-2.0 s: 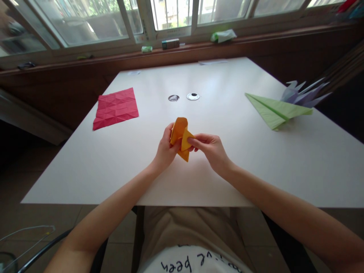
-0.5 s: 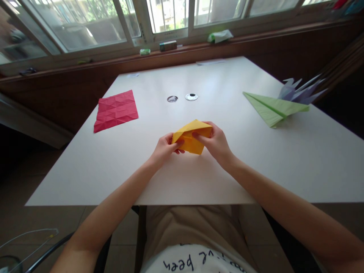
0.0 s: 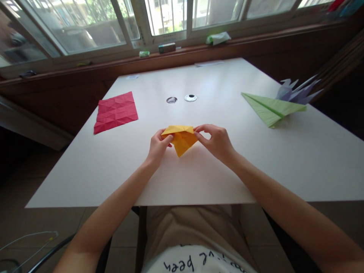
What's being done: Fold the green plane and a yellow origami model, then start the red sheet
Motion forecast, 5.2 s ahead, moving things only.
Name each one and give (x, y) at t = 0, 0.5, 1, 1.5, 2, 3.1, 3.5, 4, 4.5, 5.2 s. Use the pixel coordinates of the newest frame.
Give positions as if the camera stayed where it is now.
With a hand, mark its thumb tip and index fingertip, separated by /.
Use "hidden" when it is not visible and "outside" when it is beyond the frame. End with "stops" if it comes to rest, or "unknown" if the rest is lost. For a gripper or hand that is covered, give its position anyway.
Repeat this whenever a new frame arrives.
yellow origami paper: (181, 139) (184, 151) stops
left hand: (174, 136)/(173, 131) (181, 139)/(183, 133) (185, 143)/(188, 136) (184, 140)/(185, 135) (184, 141)/(185, 135) (184, 141)/(185, 136) (186, 143)/(186, 135) (186, 144)/(187, 135) (181, 145)/(185, 136) (187, 146)/(183, 135)
right hand: (196, 133)/(193, 134) (189, 139)/(192, 140) (195, 136)/(193, 136) (188, 143)/(185, 140) (188, 143)/(186, 139) (189, 143)/(187, 139) (189, 141)/(187, 137) (188, 142)/(187, 137) (192, 141)/(188, 140) (188, 142)/(186, 145)

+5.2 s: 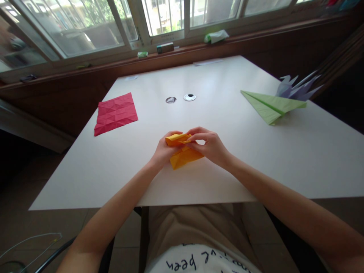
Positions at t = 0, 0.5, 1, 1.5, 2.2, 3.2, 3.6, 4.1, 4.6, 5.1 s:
yellow origami paper: (183, 150) (181, 144) (175, 142) (179, 142) (182, 140) (184, 139) (191, 145) (184, 135) (183, 144) (183, 152)
left hand: (187, 146)/(183, 135) (185, 143)/(176, 131) (172, 134)/(172, 134) (174, 136)/(175, 132) (176, 132)/(178, 132) (169, 133)/(168, 132) (186, 143)/(184, 139) (180, 135)/(178, 134) (177, 141)/(178, 139) (168, 142)/(169, 151)
right hand: (188, 142)/(186, 145) (181, 148)/(181, 150) (182, 154)/(183, 157) (188, 139)/(188, 138) (191, 137)/(190, 134) (197, 131)/(196, 129) (195, 133)/(194, 128) (192, 136)/(191, 134) (193, 142)/(192, 143) (193, 147)/(196, 146)

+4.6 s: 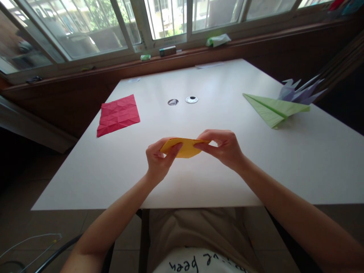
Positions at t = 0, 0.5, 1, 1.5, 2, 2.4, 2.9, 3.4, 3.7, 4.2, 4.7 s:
yellow origami paper: (185, 147) (186, 155) (186, 155) (194, 151) (195, 146) (185, 141) (186, 144) (193, 138) (197, 134) stops
left hand: (180, 143)/(180, 142) (171, 145)/(171, 154) (172, 144)/(171, 151) (183, 139)/(185, 136) (188, 143)/(192, 141) (183, 139)/(185, 136) (183, 139)/(186, 136) (188, 143)/(191, 147) (191, 144)/(191, 154) (193, 149)/(191, 161) (194, 153)/(187, 165)
right hand: (195, 145)/(195, 146) (196, 150)/(199, 149) (197, 147)/(200, 148) (199, 135)/(203, 139) (201, 130)/(207, 137) (197, 135)/(197, 140) (197, 137)/(192, 135) (197, 135)/(197, 136) (202, 130)/(202, 130) stops

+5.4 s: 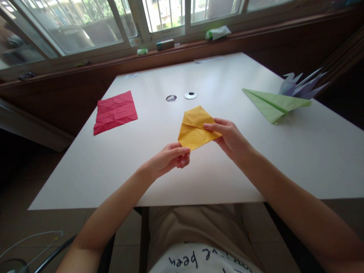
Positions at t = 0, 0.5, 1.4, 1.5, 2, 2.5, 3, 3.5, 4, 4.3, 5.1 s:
yellow origami paper: (197, 128) (196, 132) (189, 147) (189, 149) (190, 155) (194, 142) (193, 150) (194, 152) (195, 133) (196, 133) (193, 135)
left hand: (191, 149)/(185, 158) (186, 142)/(184, 158) (183, 136)/(184, 145) (180, 135)/(182, 144) (177, 133)/(179, 150) (187, 143)/(189, 145) (193, 146)/(189, 141) (193, 150)/(190, 136) (173, 130)/(174, 119) (189, 147)/(180, 123) (181, 138)/(179, 133)
right hand: (202, 126)/(201, 125) (202, 127)/(201, 129) (194, 142)/(194, 141) (194, 144)/(193, 143) (192, 145)/(191, 148) (204, 131)/(206, 132) (199, 129)/(202, 133) (203, 128)/(202, 126) (215, 122)/(210, 118) (218, 121)/(213, 117) (214, 122)/(208, 122)

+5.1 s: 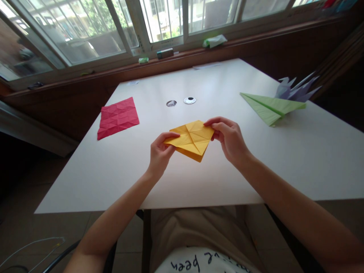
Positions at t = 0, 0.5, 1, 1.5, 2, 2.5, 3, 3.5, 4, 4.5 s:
yellow origami paper: (192, 139) (185, 138) (187, 138) (185, 135) (187, 137) (187, 141) (187, 140) (188, 141) (194, 132) (195, 133)
left hand: (180, 142)/(179, 137) (171, 138)/(172, 135) (173, 140)/(171, 135) (167, 132)/(169, 139) (172, 135)/(168, 129) (185, 143)/(180, 138) (184, 143)/(181, 137) (184, 143)/(181, 137) (175, 136)/(178, 135) (162, 135)/(166, 122)
right hand: (211, 126)/(206, 126) (198, 136)/(196, 128) (200, 133)/(199, 128) (202, 125)/(204, 130) (200, 128)/(208, 131) (195, 136)/(201, 126) (199, 130)/(199, 126) (205, 124)/(200, 127) (214, 116)/(210, 120) (215, 115)/(212, 116)

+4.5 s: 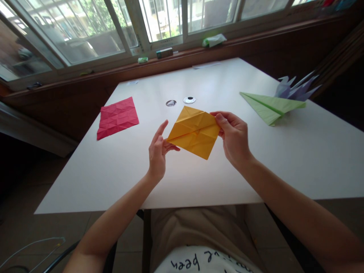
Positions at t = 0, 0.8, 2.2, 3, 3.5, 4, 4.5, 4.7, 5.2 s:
yellow origami paper: (195, 132) (194, 135) (188, 136) (190, 147) (192, 149) (192, 152) (190, 151) (189, 149) (188, 148)
left hand: (162, 135)/(166, 122) (166, 139)/(165, 135) (180, 139)/(177, 136) (184, 144)/(184, 141) (173, 147)/(188, 141) (161, 150)/(184, 140) (183, 148)/(184, 143) (180, 145)/(182, 143) (173, 140)/(175, 142)
right hand: (215, 114)/(212, 115) (215, 117)/(212, 116) (198, 131)/(199, 129) (192, 142)/(193, 137) (193, 142)/(196, 139) (194, 144)/(196, 141) (193, 144)/(194, 141) (193, 140)/(194, 138) (209, 126)/(208, 142)

